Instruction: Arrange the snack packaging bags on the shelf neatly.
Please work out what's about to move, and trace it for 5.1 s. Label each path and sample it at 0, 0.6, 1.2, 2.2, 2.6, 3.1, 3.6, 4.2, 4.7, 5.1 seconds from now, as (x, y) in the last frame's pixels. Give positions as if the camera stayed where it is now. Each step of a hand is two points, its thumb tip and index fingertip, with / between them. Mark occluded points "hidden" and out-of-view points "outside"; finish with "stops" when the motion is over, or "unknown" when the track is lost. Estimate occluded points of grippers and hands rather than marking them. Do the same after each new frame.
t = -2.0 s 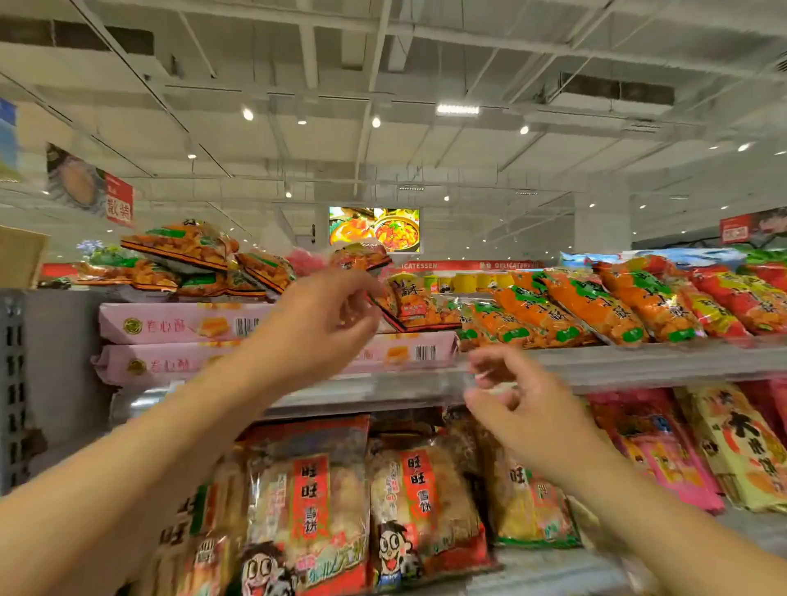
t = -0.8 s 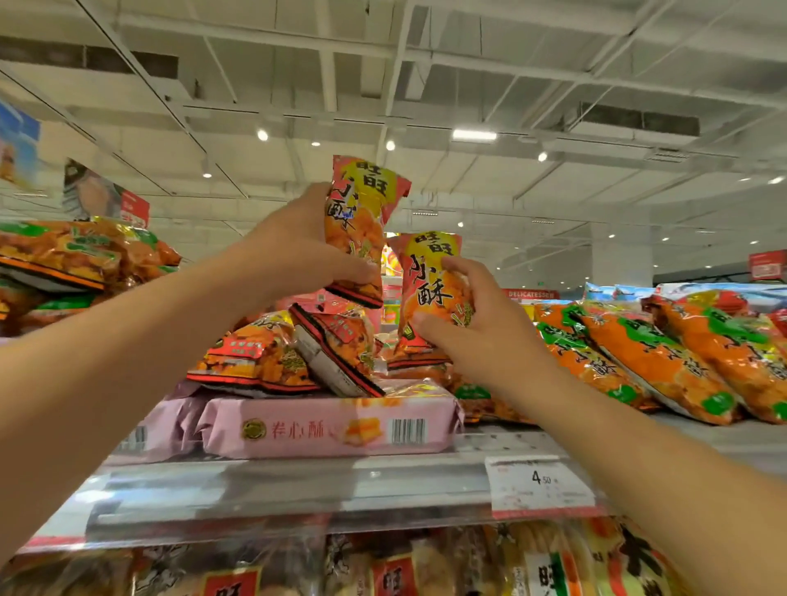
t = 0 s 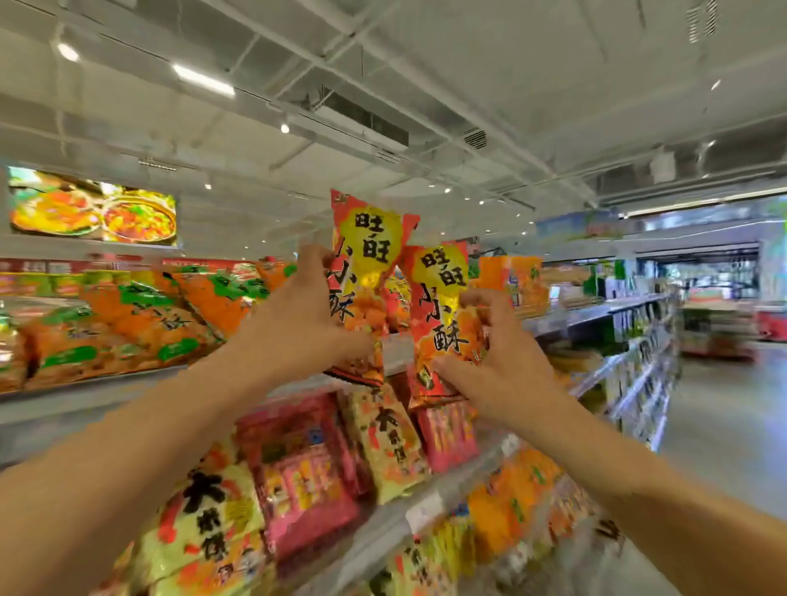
red and yellow snack bag: (363, 280) (453, 281) (415, 277) (445, 291) stops
red and yellow snack bag: (443, 320) (521, 305) (454, 269) (468, 296) stops
red and yellow snack bag: outside outside outside outside outside outside outside outside outside (275, 294)
red and yellow snack bag: outside outside outside outside outside outside outside outside outside (342, 291)
left hand: (372, 342)/(336, 268) (495, 309)/(453, 268) (458, 298)/(423, 272) (446, 312)/(423, 302) (330, 436)/(309, 449) unknown
right hand: (433, 359)/(457, 296) (528, 326)/(545, 291) (467, 290)/(478, 268) (471, 314)/(461, 285) (345, 387)/(310, 342) (88, 465)/(56, 386) outside outside outside (320, 318)/(348, 256)

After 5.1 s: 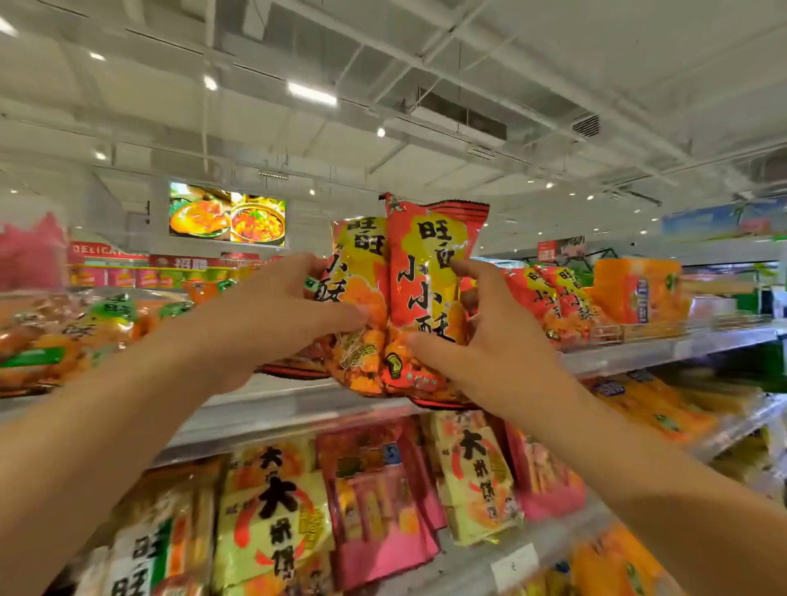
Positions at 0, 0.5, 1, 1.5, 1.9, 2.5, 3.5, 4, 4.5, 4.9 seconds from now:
red and yellow snack bag: (354, 301) (498, 279) (474, 296) (477, 308) stops
red and yellow snack bag: (430, 299) (604, 281) (515, 301) stops
left hand: (377, 318)/(354, 282) (521, 305)/(479, 269) (497, 319)/(455, 286) (510, 325)/(455, 296) (507, 353)/(465, 319) (309, 510)/(262, 429) outside unknown
right hand: (403, 333)/(441, 258) (596, 306)/(610, 257) (517, 318)/(519, 292) (524, 318)/(528, 286) (542, 343)/(538, 314) (417, 405)/(384, 364) outside outside outside outside

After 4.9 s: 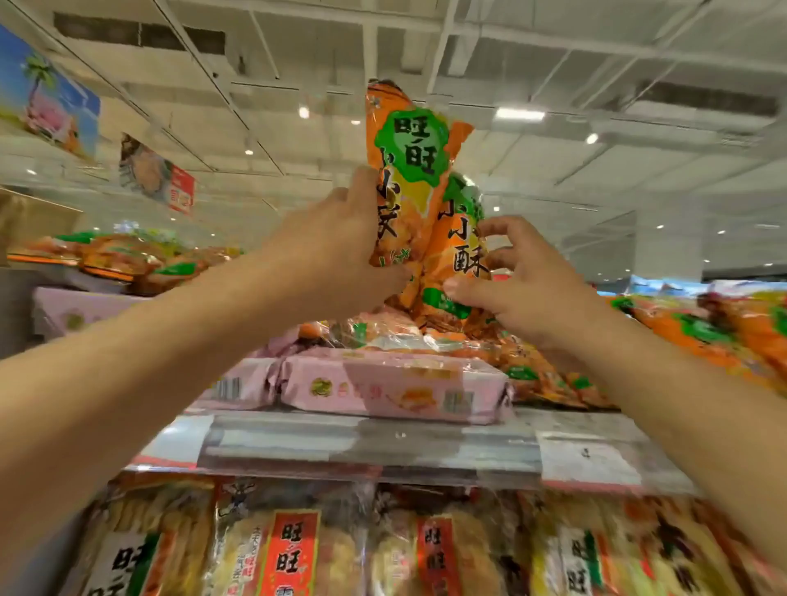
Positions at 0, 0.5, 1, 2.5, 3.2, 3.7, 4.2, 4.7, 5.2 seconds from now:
orange and green snack bag: (406, 178) outside (742, 350) hidden hidden hidden hidden (724, 354) (724, 354)
orange and green snack bag: (453, 252) outside outside hidden hidden hidden hidden hidden outside
orange and green snack bag: (61, 249) (61, 249) (61, 249) (61, 249) (131, 275) (147, 260) (389, 208) (703, 316) (577, 301)
orange and green snack bag: (178, 272) (178, 272) (178, 272) (178, 272) (203, 270) (213, 254) (459, 194) outside (732, 287)
left hand: (418, 265)/(386, 186) outside/(736, 258) (758, 379)/(670, 325) (330, 433)/(308, 407) (156, 247)/(100, 248) (157, 269)/(104, 271) (404, 252)/(358, 219) (768, 379)/(716, 294) (633, 363)/(603, 291)
right hand: (438, 286)/(466, 234) outside outside (426, 410)/(413, 365) (165, 260)/(242, 286) (194, 272)/(233, 282) (429, 267)/(457, 245) outside (738, 337)/(735, 323)

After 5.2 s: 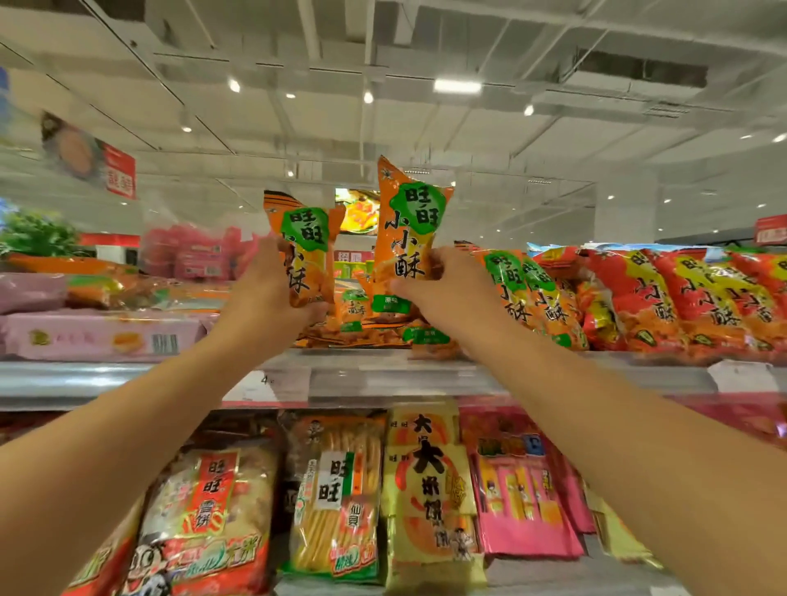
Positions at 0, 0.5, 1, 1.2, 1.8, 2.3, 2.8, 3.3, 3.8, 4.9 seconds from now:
orange and green snack bag: (303, 258) (336, 303) (330, 306) stops
orange and green snack bag: (407, 240) (386, 302) stops
red snow rice cracker bag: (209, 510) (209, 510) (209, 510) (209, 510) (209, 510) (209, 510) (17, 509) outside outside outside
senbei rice cracker stick bag: (334, 494) (334, 494) (334, 494) (334, 494) (334, 494) (334, 494) (331, 484) (268, 459) (94, 473) (38, 491)
left hand: (331, 307)/(295, 247) (357, 327)/(328, 275) (326, 336)/(302, 284) (306, 381)/(276, 335) outside/(129, 532) (48, 583)/(40, 514) (76, 580)/(6, 478) (42, 553)/outside outside outside
right hand: (386, 279)/(406, 270) (375, 319)/(402, 295) (393, 372)/(401, 326) (399, 435)/(408, 370) outside/(260, 515) (175, 586)/(205, 539) (278, 543)/(358, 503) (214, 519)/(315, 452) outside/(133, 475) outside/(99, 537)

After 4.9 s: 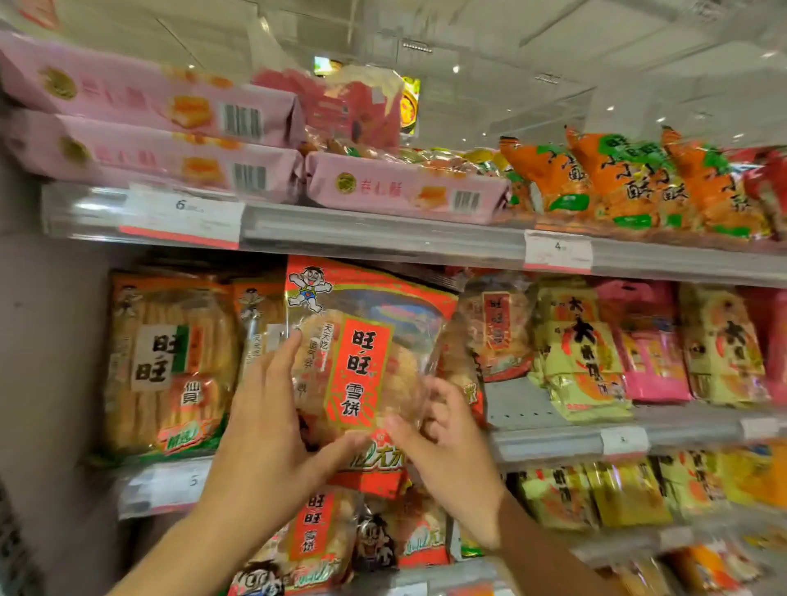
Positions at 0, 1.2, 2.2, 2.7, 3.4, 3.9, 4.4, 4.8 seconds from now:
red snow rice cracker bag: (360, 372) (498, 350) (488, 351) stops
pink snack stick bag: (646, 342) (646, 342) (646, 342) (646, 342) (653, 341) (650, 341) (664, 347) (752, 356)
pale yellow rice cracker bag: (728, 347) (728, 347) (728, 347) (728, 347) (707, 348) (650, 348) (620, 349) (597, 351)
left hand: (375, 441)/(302, 327) (501, 416)/(478, 367) (647, 462)/(635, 413) (693, 445)/(659, 412) (691, 380)/(637, 348) (695, 376)/(633, 336) (707, 393)/(643, 346) (783, 402)/(744, 349)
right hand: (384, 418)/(411, 377) (540, 369)/(554, 334) (698, 418)/(684, 402) (717, 427)/(698, 409) (732, 386)/(734, 360) (687, 378)/(697, 356) (661, 368)/(662, 344) outside/(764, 365)

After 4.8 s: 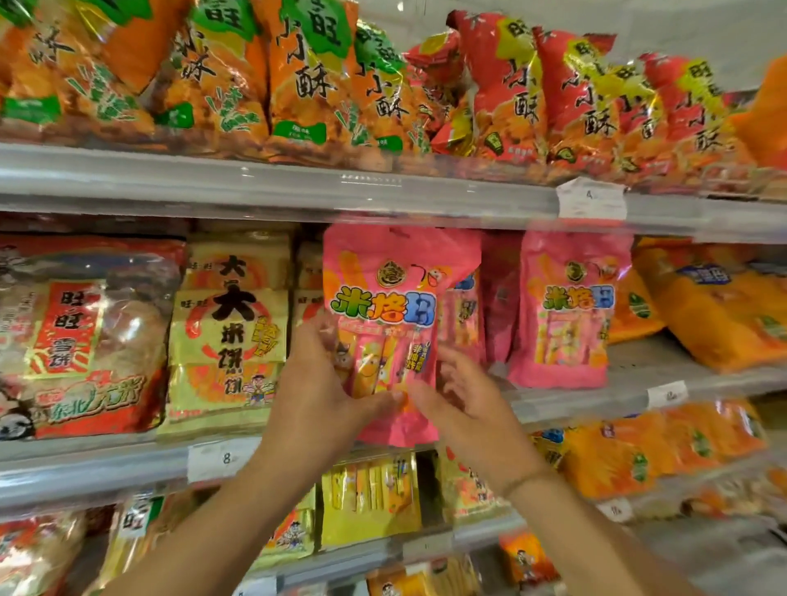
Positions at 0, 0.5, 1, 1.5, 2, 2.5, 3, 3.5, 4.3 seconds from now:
pink snack stick bag: (387, 332) (475, 310) (443, 306) (449, 305) (447, 330) stops
yellow snack stick bag: (370, 498) (370, 498) (370, 498) (370, 498) (370, 498) (370, 498) (370, 498) (378, 490) (228, 559)
pale yellow rice cracker bag: (467, 482) (467, 482) (467, 482) (467, 482) (467, 482) (467, 482) (467, 482) (474, 468) (354, 482)
left hand: (411, 399)/(352, 323) (453, 352)/(432, 293) (432, 356)/(420, 301) (430, 378)/(454, 320) (335, 470)/(344, 419) (335, 525)/(341, 456) (378, 525)/(325, 499) (385, 507)/(343, 505) outside
right hand: (410, 383)/(418, 342) (495, 351)/(510, 324) (474, 339)/(486, 309) (489, 374)/(496, 332) (482, 445)/(468, 409) (490, 497)/(472, 436) (495, 514)/(513, 482) (476, 485)/(494, 473) (360, 501)/(380, 482)

